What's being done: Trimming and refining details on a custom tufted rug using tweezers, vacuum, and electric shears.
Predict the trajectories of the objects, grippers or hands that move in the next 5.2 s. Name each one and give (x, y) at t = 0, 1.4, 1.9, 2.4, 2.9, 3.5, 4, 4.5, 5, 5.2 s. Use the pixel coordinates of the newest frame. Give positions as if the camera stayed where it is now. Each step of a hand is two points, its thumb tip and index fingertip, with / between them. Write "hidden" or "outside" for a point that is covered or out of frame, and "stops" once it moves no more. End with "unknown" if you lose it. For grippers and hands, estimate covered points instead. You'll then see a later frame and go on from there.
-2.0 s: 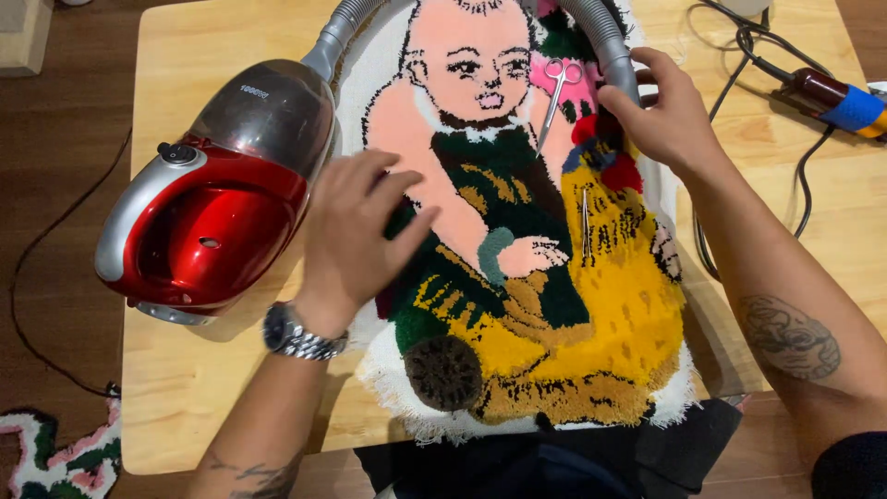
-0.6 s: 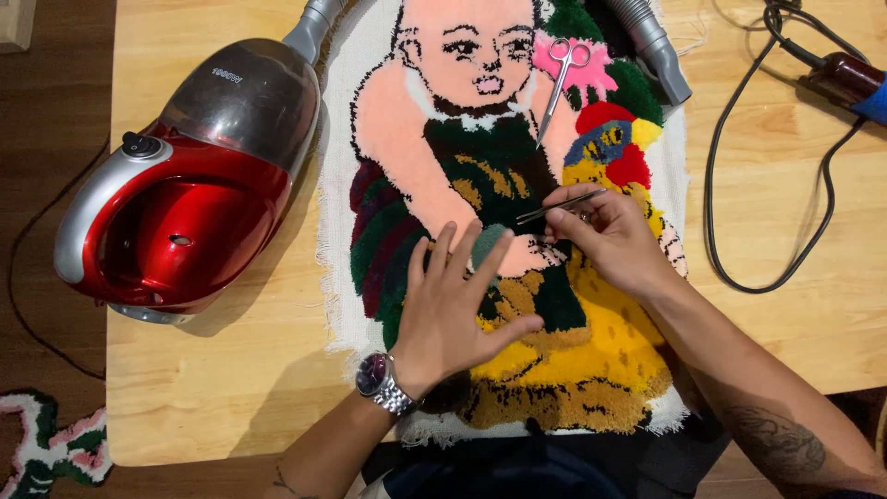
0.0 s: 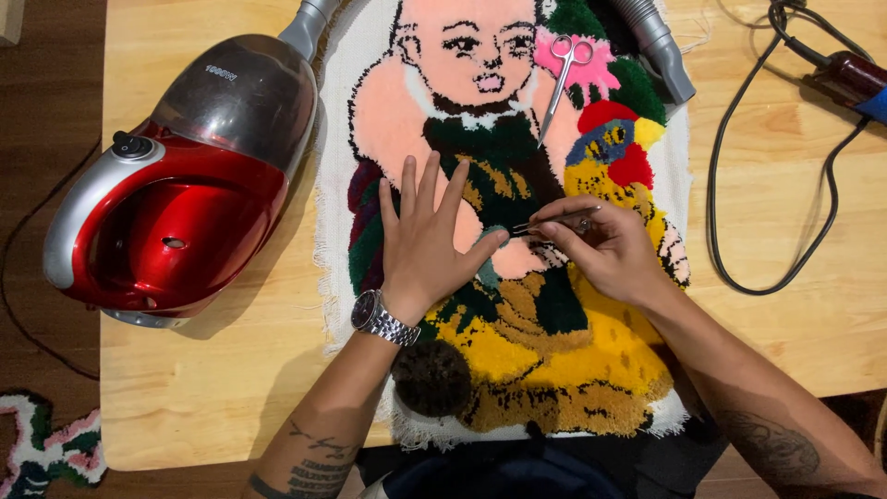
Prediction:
metal tweezers: (554, 220) (537, 226) (532, 235) (543, 229) (535, 235) (534, 240) (536, 240) (553, 224) (585, 202) (588, 200)
left hand: (506, 231)/(465, 161) (509, 235)/(458, 157) (508, 234)/(457, 156) (510, 235)/(456, 157) (509, 236)/(456, 156) (510, 236)/(456, 157) (509, 236)/(455, 157) (510, 238)/(456, 159) (506, 257)/(466, 161) (515, 238)/(465, 160)
right hand: (545, 230)/(536, 216) (530, 240)/(522, 231) (529, 245)/(524, 237) (535, 240)/(532, 232) (527, 244)/(518, 238) (528, 246)/(517, 238) (530, 249)/(522, 240) (551, 229)/(550, 220) (581, 210)/(585, 200) (583, 207)/(588, 197)

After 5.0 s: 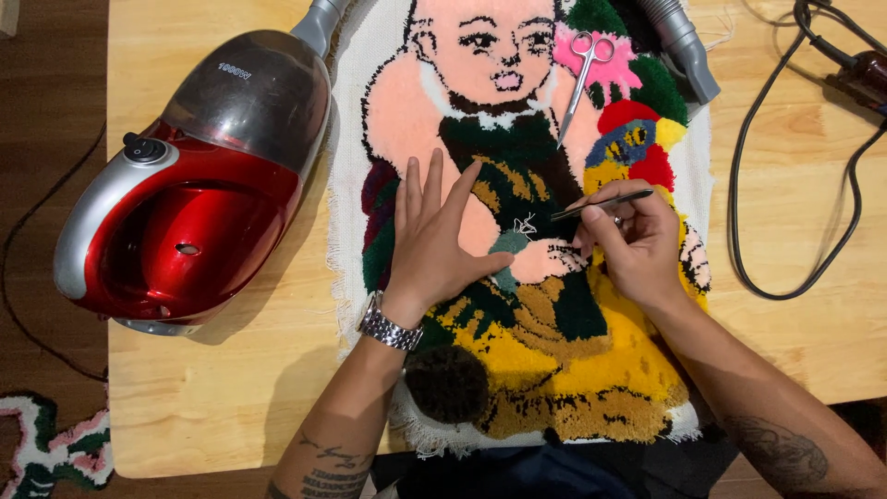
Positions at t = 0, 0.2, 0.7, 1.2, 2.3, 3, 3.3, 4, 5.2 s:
metal tweezers: (601, 204) (605, 202) (612, 197) (547, 209) (615, 180) (611, 188) (590, 203) (556, 247) (548, 254)
left hand: (518, 258)/(476, 161) (527, 240)/(475, 160) (527, 242)/(477, 160) (513, 237)/(472, 162) (518, 233)/(470, 162) (550, 297)/(487, 174) (502, 249)/(450, 185) stops
right hand: (594, 210)/(598, 200) (596, 207)/(601, 197) (607, 197)/(606, 188) (538, 228)/(537, 219) (619, 176)/(604, 173) (611, 189)/(599, 180) (592, 213)/(585, 196) (550, 259)/(545, 245) (544, 263)/(534, 250)

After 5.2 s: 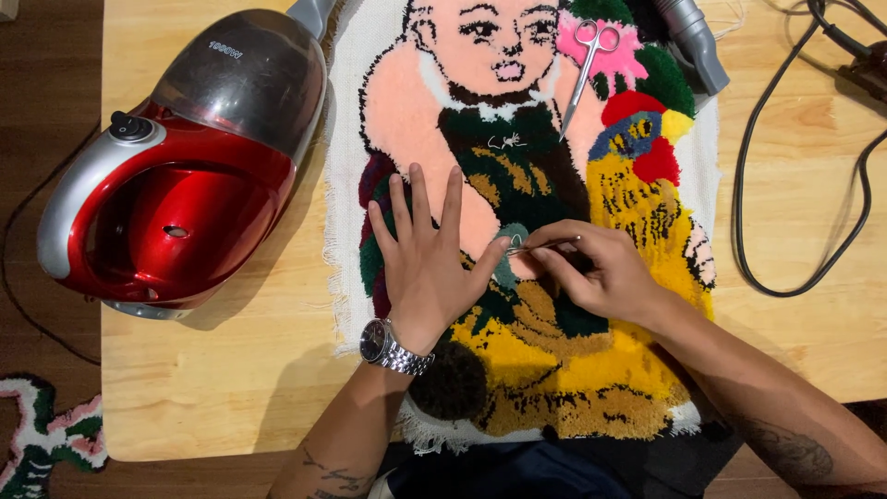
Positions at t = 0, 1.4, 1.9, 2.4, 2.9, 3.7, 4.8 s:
metal tweezers: (546, 245) (554, 243) (564, 234) (547, 249) (550, 248) (597, 222) (618, 174)
small bunch of pale yarn strands: (516, 243) (506, 139) stops
left hand: (505, 241)/(452, 170) (506, 242)/(452, 170) (506, 240)/(452, 169) (506, 240)/(452, 169) (503, 240)/(451, 168) (516, 255)/(455, 169) (515, 227)/(468, 161)
right hand: (542, 254)/(531, 241) (546, 254)/(536, 237) (554, 244)/(546, 232) (541, 258)/(527, 248) (544, 258)/(534, 244) (597, 214)/(591, 220) (624, 142)/(589, 166)

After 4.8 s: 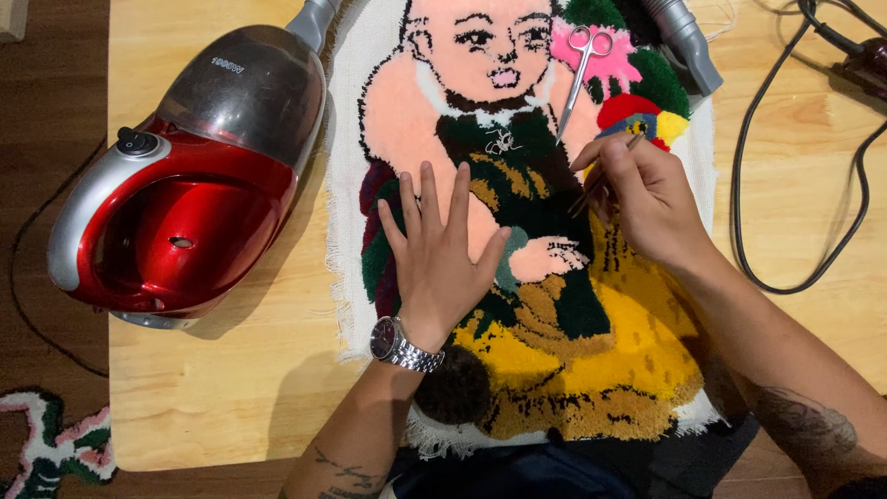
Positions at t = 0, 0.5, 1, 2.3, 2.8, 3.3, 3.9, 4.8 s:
metal tweezers: (604, 176) (556, 228) (594, 225) stops
electric shears with blue tape: (870, 61) (870, 61) (870, 61) outside (657, 197) (618, 171) (645, 209) (670, 241)
left hand: (509, 230)/(461, 166) (514, 233)/(458, 165) (513, 237)/(462, 170) (488, 248)/(487, 213) (492, 235)/(490, 201) (507, 233)/(484, 175) stops
right hand: (612, 144)/(579, 169) (553, 242)/(539, 232) (599, 253)/(592, 249) outside (647, 118)/(648, 143) (613, 123)/(619, 133) (626, 218)/(652, 207) (645, 257)/(665, 256)

